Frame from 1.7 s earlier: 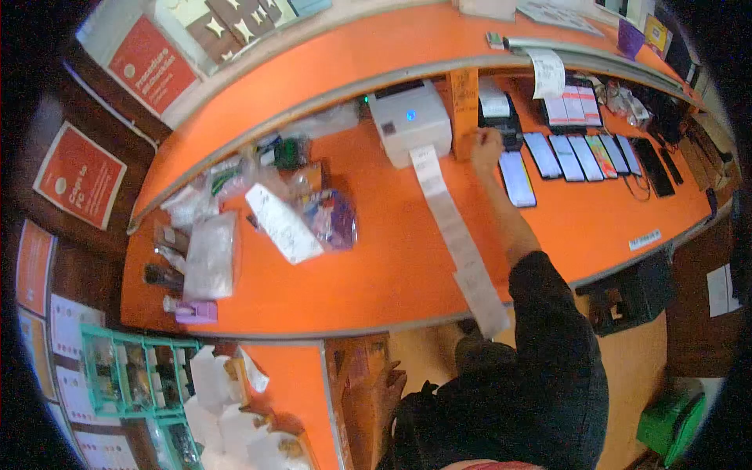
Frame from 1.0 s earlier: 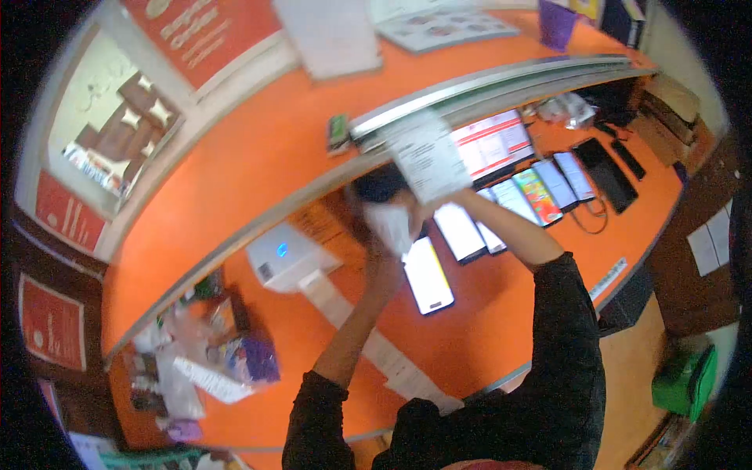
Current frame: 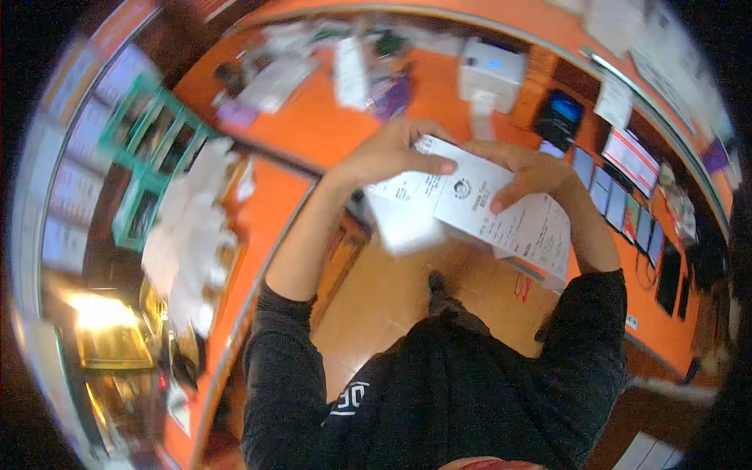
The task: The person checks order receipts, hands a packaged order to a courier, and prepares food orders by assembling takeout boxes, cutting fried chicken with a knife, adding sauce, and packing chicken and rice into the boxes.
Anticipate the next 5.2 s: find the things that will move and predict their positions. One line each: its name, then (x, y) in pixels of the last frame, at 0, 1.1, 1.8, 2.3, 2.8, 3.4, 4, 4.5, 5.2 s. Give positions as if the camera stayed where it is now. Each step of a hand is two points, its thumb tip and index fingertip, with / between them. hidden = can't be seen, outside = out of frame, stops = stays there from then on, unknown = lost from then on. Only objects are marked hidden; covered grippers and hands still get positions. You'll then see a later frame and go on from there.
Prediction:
white order receipt (Mang Katsu): (505, 214) (168, 334) (49, 309) (51, 302) (46, 314) (43, 291) stops
white order receipt (Ayam Bang Dava): (405, 211) (154, 397) (105, 408) (94, 399) (79, 386) (62, 373) (45, 341) (43, 337) hidden
left hand: (453, 171)/(454, 155) (141, 367)/(140, 378) (93, 398)/(101, 404) (85, 388)/(93, 393) (72, 370)/(78, 376) (71, 375)/(68, 369) unknown
right hand: (493, 216)/(449, 159) (145, 340)/(155, 331) unknown

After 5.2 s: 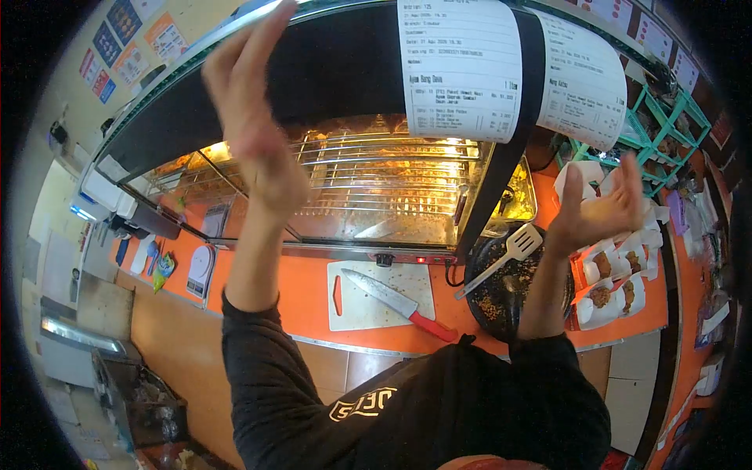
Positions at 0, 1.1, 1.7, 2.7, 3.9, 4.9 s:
pinkish wrapped rice portion: hidden hidden hidden hidden (204, 193) (116, 234)
left hand: (260, 138)/(288, 19) (347, 390)/(343, 392) (380, 422)/(379, 421) (215, 384)/(216, 389) (160, 322)/(161, 327) (106, 239)/(114, 235)
right hand: (575, 157)/(635, 162) (487, 251)/(489, 247) (368, 357)/(374, 355) (134, 205)/(137, 203) (197, 197)/(210, 187) (127, 192)/(131, 183)

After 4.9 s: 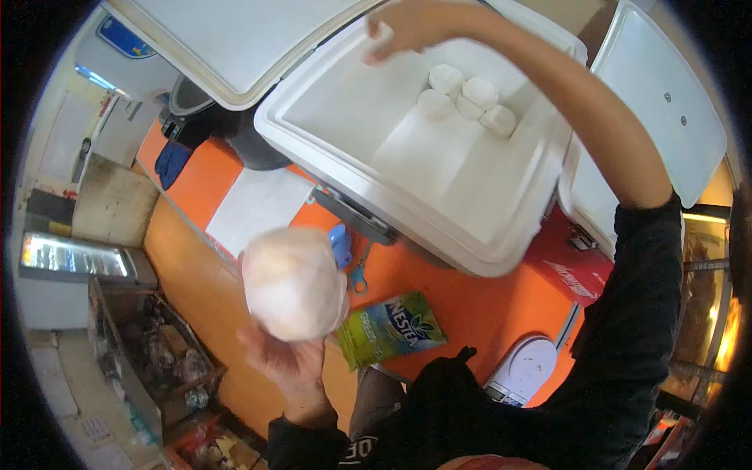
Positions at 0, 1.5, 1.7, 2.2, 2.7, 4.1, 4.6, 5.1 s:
pinkish wrapped rice portion: (294, 284) hidden hidden hidden hidden (607, 407) (622, 415) (622, 415)
white wrapped rice portion: (435, 105) (311, 245) (311, 217) hidden hidden (613, 429) (616, 431) (619, 432)
white wrapped rice portion: (445, 80) (445, 80) (442, 74) (432, 58) outside (621, 421) (631, 417) (619, 410)
left hand: (233, 328)/(256, 259) (249, 236)/(315, 234) (260, 226)/(308, 212) unknown
right hand: (371, 70)/(385, 40) (221, 171)/(223, 140) (433, 61)/(442, 52) (429, 77)/(440, 45) outside (619, 426)/(618, 414) (635, 419)/(631, 406) (615, 416)/(620, 401)

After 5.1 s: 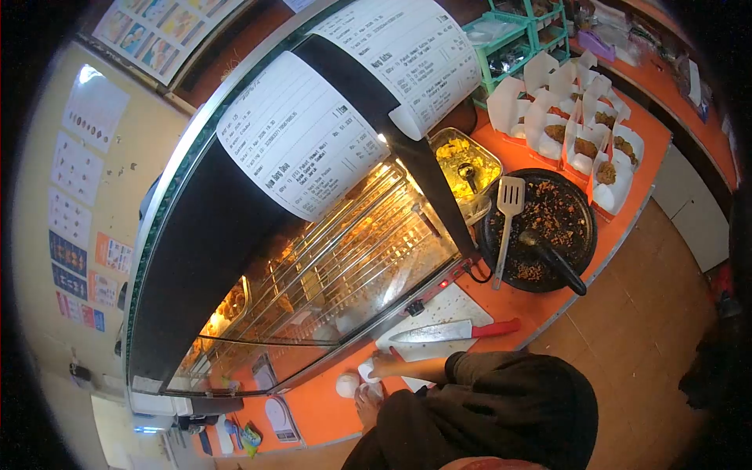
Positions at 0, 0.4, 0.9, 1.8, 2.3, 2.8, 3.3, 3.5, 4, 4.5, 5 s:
white wrapped rice portion: (376, 389) (372, 391) (365, 397) (364, 354) stops
white wrapped rice portion: (369, 370) (368, 366) (350, 359) stops
left hand: (385, 396)/(369, 385) (383, 391)/(363, 380) (379, 374)/(364, 364) outside outside outside unknown
right hand: (375, 377)/(375, 359) (375, 381)/(365, 371) (423, 407)/(422, 404) (409, 460)/(411, 456) outside outside unknown

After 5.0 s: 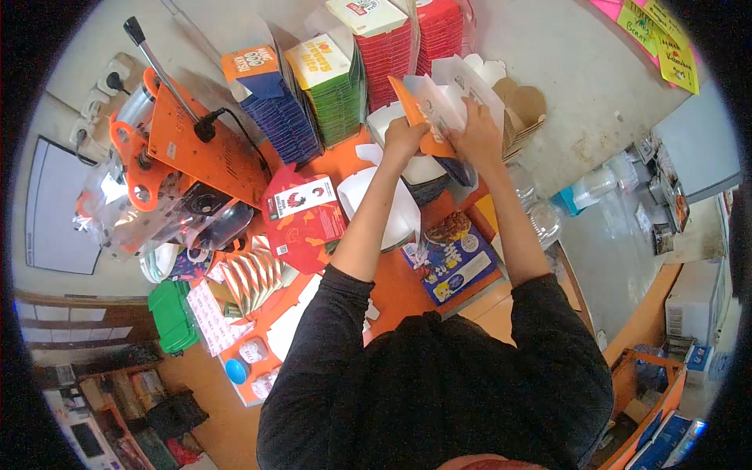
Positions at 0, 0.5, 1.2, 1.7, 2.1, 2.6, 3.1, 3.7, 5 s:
red takeout box: (303, 217) (303, 217) (277, 272) (230, 304) outside outside outside outside outside
orange and navy Mang Katsu box: (421, 129) (420, 94) outside outside outside outside outside outside outside
left hand: (426, 123)/(424, 124) (405, 90)/(408, 93) outside outside outside outside outside outside outside
right hand: (452, 122)/(463, 103) (456, 119)/(459, 110) (287, 295)/(270, 279) (220, 266)/(208, 265) outside outside outside outside outside

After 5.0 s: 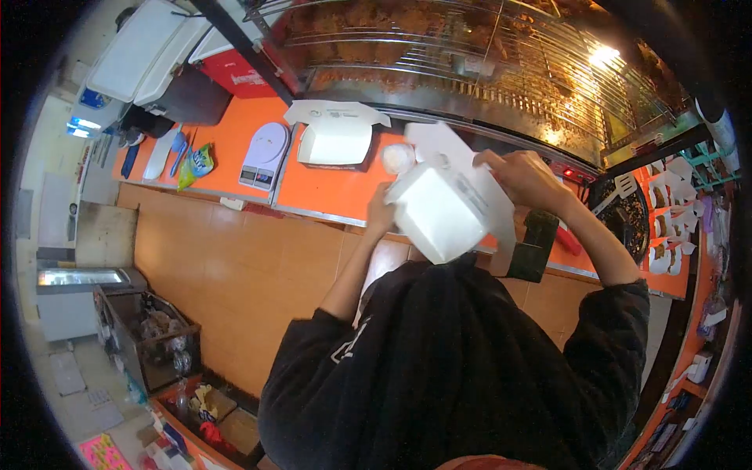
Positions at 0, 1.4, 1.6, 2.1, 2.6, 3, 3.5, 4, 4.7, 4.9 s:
pinkish wrapped rice portion: (397, 159) (397, 159) (397, 159) (397, 159) (397, 159) (404, 187) (417, 172) (415, 173) (410, 169) hidden
white wrapped rice portion: hidden (328, 222) (324, 220) (307, 182) (307, 182) (307, 182) (307, 182) (307, 182) hidden hidden
white wrapped rice portion: (430, 150) (430, 150) (429, 157) (328, 145) (331, 142) (331, 142) (331, 142) (331, 142) hidden hidden
red takeout box: (525, 244) (521, 205) (521, 205) (521, 205) (528, 213) (473, 181) (425, 169) (428, 163) (438, 171) (438, 171)
orange and navy Mang Katsu box: (444, 206) (347, 219) (343, 217) (316, 199) (317, 180) (317, 180) (317, 180) (317, 180) hidden hidden
left hand: (398, 201)/(393, 182) (302, 239)/(315, 238) (296, 234)/(311, 235) (274, 208)/(285, 211) (388, 198)/(385, 180) (403, 197)/(406, 174) (422, 183)/(427, 159) (423, 186)/(428, 160) (419, 185)/(418, 157) (474, 190)/(468, 181)
right hand: (500, 182)/(491, 170) (427, 142)/(424, 129) (428, 167)/(427, 142) (328, 157)/(323, 136) (555, 180)/(546, 168) (520, 149)/(518, 145) (439, 129)/(443, 126) (442, 201)/(445, 201) (490, 228)/(486, 222) (551, 330)/(541, 332)

